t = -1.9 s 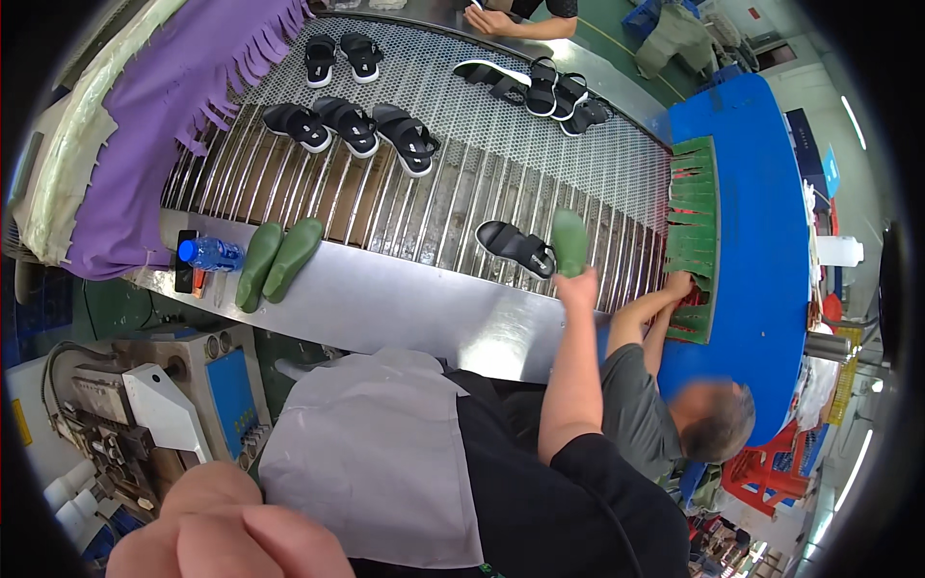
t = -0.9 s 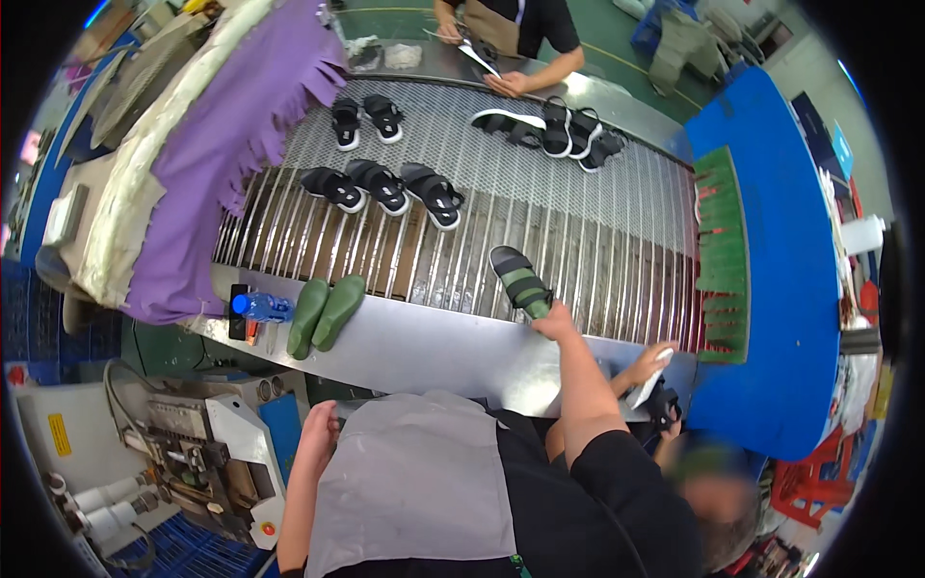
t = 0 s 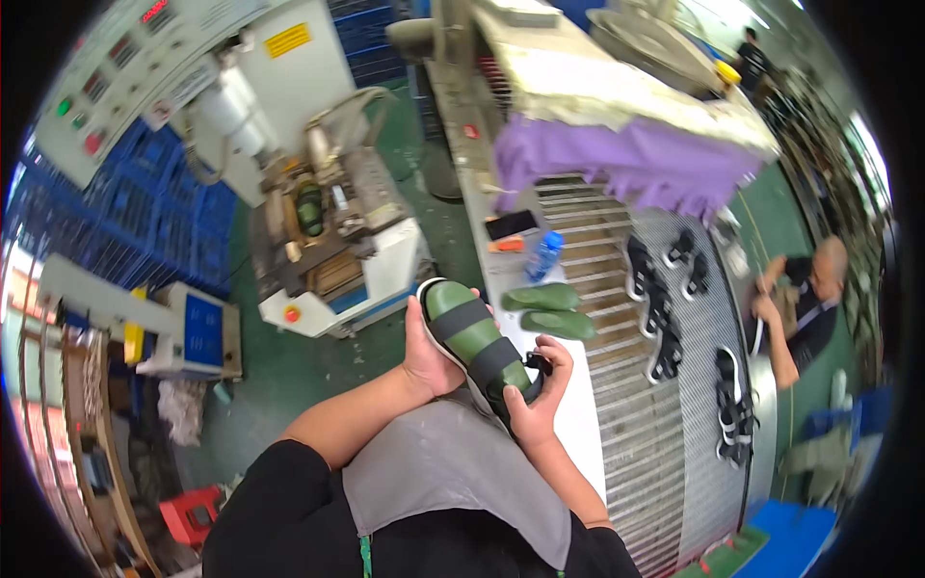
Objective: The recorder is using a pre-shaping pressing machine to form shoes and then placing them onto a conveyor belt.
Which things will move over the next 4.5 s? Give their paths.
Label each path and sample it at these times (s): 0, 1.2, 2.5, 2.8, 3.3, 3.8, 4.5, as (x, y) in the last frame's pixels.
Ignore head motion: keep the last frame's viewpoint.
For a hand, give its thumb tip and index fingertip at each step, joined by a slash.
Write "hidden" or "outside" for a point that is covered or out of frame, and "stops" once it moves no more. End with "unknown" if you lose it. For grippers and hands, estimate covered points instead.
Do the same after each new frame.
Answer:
green shoe last: (477, 344) (417, 361) (331, 245) (315, 223) (308, 194) (316, 202) (310, 209)
black sandal with white sole: (480, 354) (409, 364) (334, 256) (317, 231) (309, 200) (316, 205) (309, 212)
green shoe last: (308, 207) (302, 211) (262, 347) (240, 401) (230, 444) (236, 435) (243, 423)
black sandal with white sole: (309, 212) (305, 215) (274, 346) (252, 401) (243, 443) (249, 435) (257, 423)
left hand: (406, 302)/(474, 298) (317, 217)/(304, 212) (279, 378)/(282, 375) (257, 411)/(266, 411) (247, 451)/(258, 451) unknown
right hand: (507, 387)/(535, 361) (387, 413)/(420, 391) (349, 274)/(354, 260) (319, 238)/(336, 233) (312, 209)/(333, 196) (328, 223)/(336, 201) (318, 240)/(315, 212)

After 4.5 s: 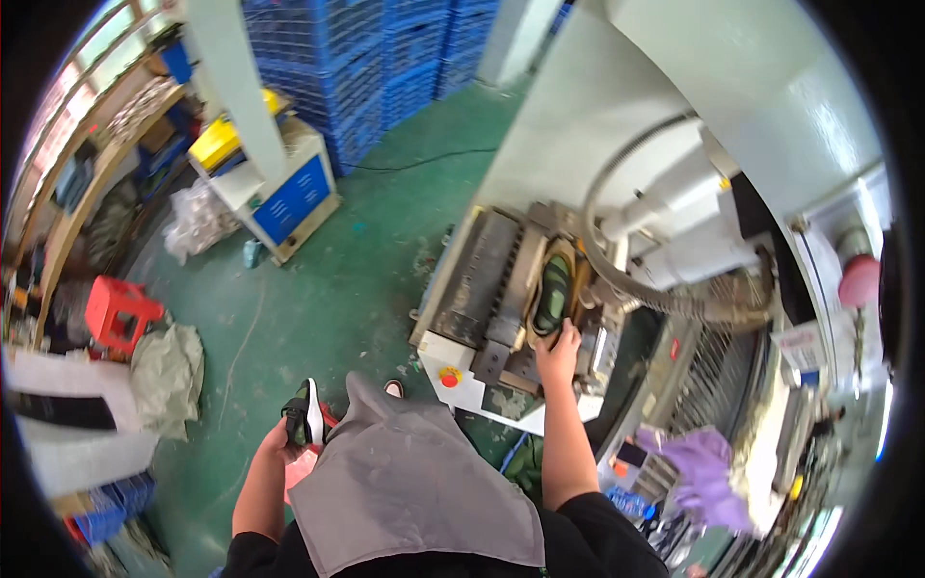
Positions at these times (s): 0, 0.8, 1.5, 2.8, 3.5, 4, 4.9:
green shoe last: (298, 415) (361, 382) outside (551, 538) (546, 513) (552, 524) (539, 515)
black sandal with white sole: (306, 415) (368, 376) (535, 558) outside outside stops
left hand: (300, 414)/(309, 420) (359, 382)/(368, 385) outside/(561, 569) (537, 545)/(541, 530) (535, 511)/(549, 497) (542, 517)/(554, 512) (534, 510)/(545, 501)
right hand: (540, 346)/(565, 324) (494, 531)/(504, 517) outside/(598, 570) outside outside stops

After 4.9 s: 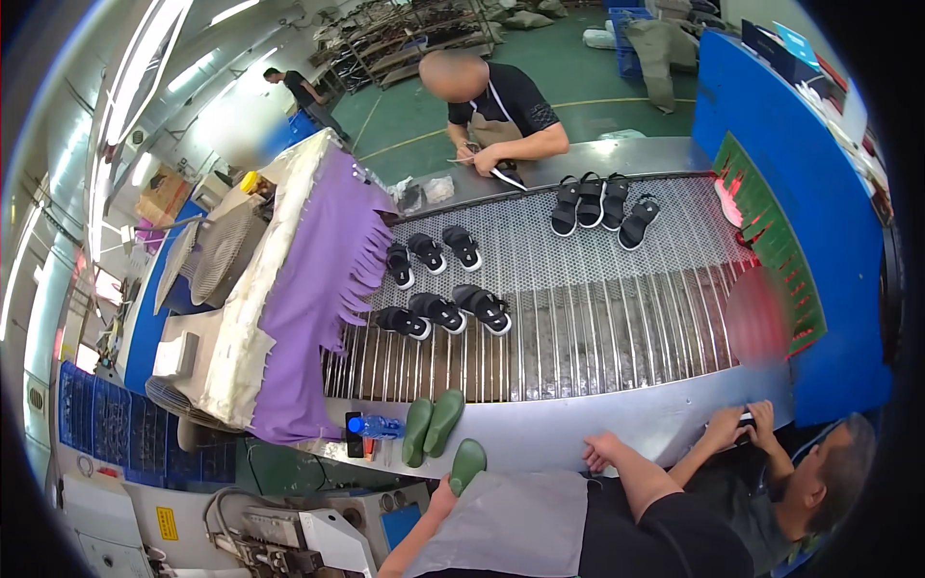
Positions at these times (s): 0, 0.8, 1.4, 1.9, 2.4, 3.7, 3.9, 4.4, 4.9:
green shoe last: (467, 465) (462, 463) (461, 465) (462, 472) (448, 488) (516, 441) (519, 439) (539, 427) (542, 426)
black sandal with white sole: hidden (735, 399) (735, 399) (626, 361) (529, 420) (533, 434) (530, 438) (547, 422) (550, 422)
left hand: (457, 486)/(449, 472) (460, 487)/(447, 473) (456, 489)/(442, 474) (462, 499)/(444, 482) (452, 519)/(432, 499) (495, 462)/(489, 433) (498, 466)/(490, 437) (529, 494)/(539, 472) (460, 562)/(456, 551)
right hand: (585, 442)/(585, 458) (582, 441)/(581, 458) (583, 441)/(582, 456) (650, 343)/(647, 331) (531, 424)/(539, 418) (540, 413)/(545, 399) (548, 415)/(552, 402) (537, 462)/(555, 429) (549, 460)/(564, 430)

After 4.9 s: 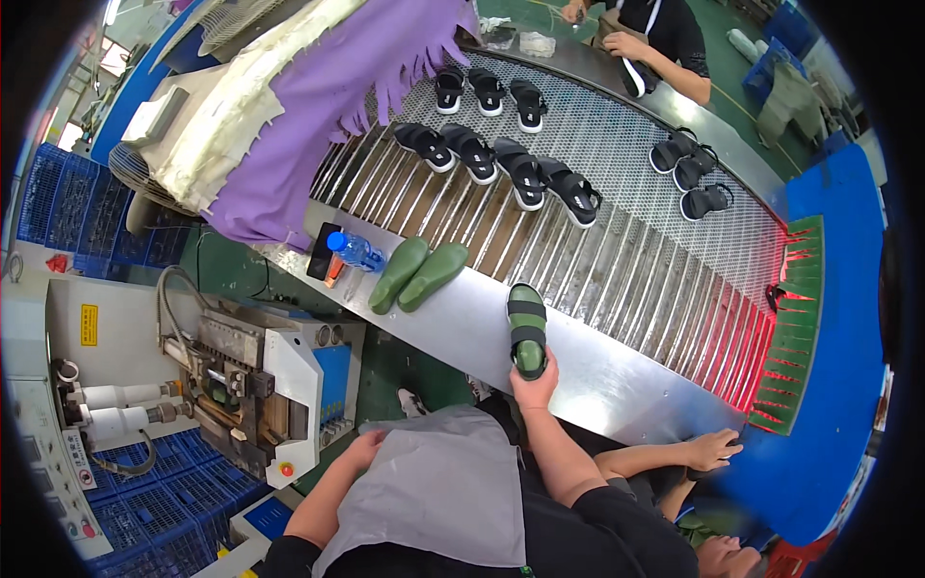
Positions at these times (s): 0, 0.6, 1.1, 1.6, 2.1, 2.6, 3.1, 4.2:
green shoe last: (220, 389) (220, 389) (220, 389) (220, 389) (220, 389) (228, 383) (235, 400) outside
black sandal with white sole: hidden (214, 405) (214, 405) (214, 405) (214, 405) (229, 384) (231, 398) outside
green shoe last: (528, 331) (254, 451) (208, 477) (208, 459) (209, 408) (294, 444) (247, 448) (200, 399)
black sandal with white sole: (528, 327) (315, 419) (254, 460) (249, 446) (243, 390) (330, 436) (275, 442) (207, 395)
left hand: (383, 441)/(381, 425) (266, 402)/(293, 380) (236, 444)/(250, 434) (231, 439)/(243, 424) (224, 423)/(236, 412) (233, 377)/(229, 390) (226, 392)/(233, 396) outside
right hand: (518, 370)/(547, 347) (357, 442)/(345, 397) (268, 477)/(259, 431) (277, 459)/(268, 415) (286, 405)/(276, 376) (372, 476)/(379, 429) (324, 469)/(323, 428) (236, 396)/(232, 377)

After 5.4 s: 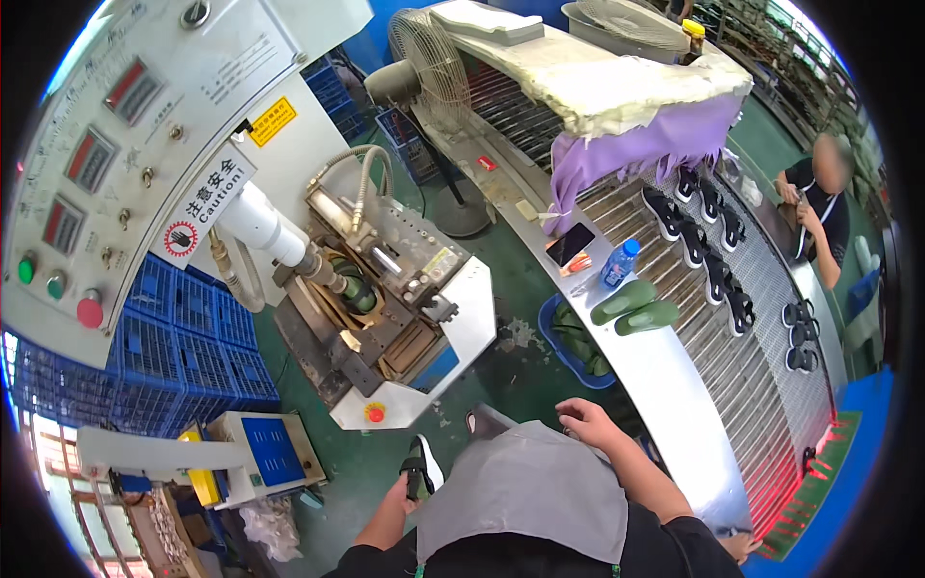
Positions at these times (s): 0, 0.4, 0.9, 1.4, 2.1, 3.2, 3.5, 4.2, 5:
green shoe last: (415, 470) (577, 407) (710, 372) (736, 376) (610, 368) (605, 357) (609, 361) (614, 368) (620, 374)
black sandal with white sole: (423, 468) (571, 410) (665, 376) (680, 382) (800, 342) stops
black sandal with white sole: hidden hidden hidden hidden hidden hidden (778, 500) (778, 500) (766, 433)
left hand: (414, 466)/(417, 458) (547, 434)/(545, 407) (655, 396)/(657, 360) (686, 377)/(699, 335) (588, 385)/(581, 369) (583, 368)/(577, 348) (581, 384)/(575, 360) (588, 382)/(588, 360) (595, 392)/(594, 367)
right hand: (568, 420)/(563, 408) (642, 380)/(626, 353) (740, 371)/(728, 350) (755, 390)/(751, 375) (782, 382)/(781, 384) (677, 438)/(664, 448) (675, 439)/(662, 449) (674, 438)/(662, 448) (742, 425)/(739, 426)

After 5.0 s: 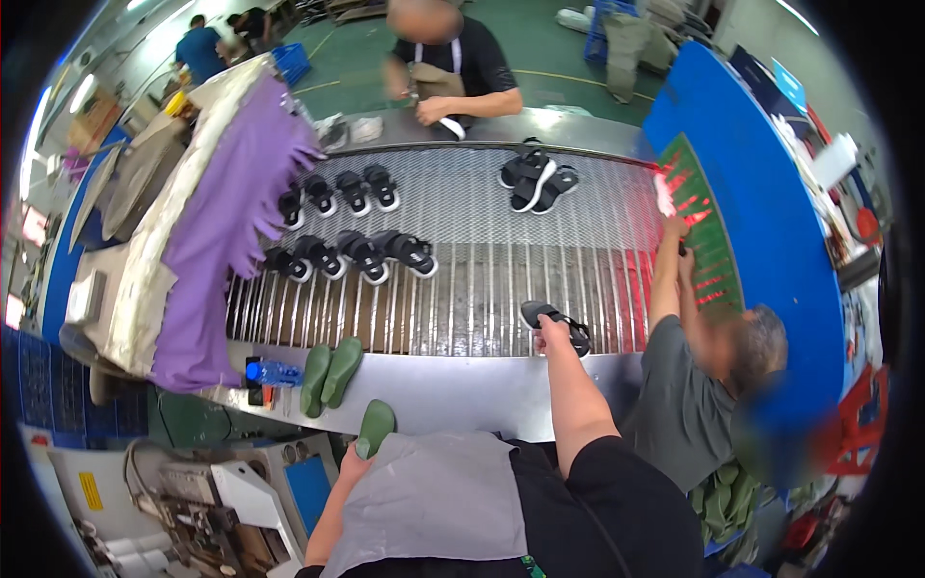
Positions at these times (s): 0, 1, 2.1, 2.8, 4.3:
green shoe last: (374, 429) (381, 434) (424, 388) (415, 390) (332, 517)
green shoe last: hidden (219, 527) (219, 527) (219, 527) (236, 516)
black sandal with white sole: hidden hidden hidden (213, 535) (236, 517)
black sandal with white sole: (556, 327) (423, 409) (403, 391) (383, 415) (303, 540)
left hand: (375, 458)/(359, 439) (366, 460)/(361, 434) (428, 441)/(432, 411) (360, 495)/(351, 483) (234, 513)/(240, 523)
right hand: (545, 319)/(546, 320) (484, 399)/(482, 383) (435, 408)/(434, 369) (440, 413)/(443, 388) (356, 557)/(349, 519)

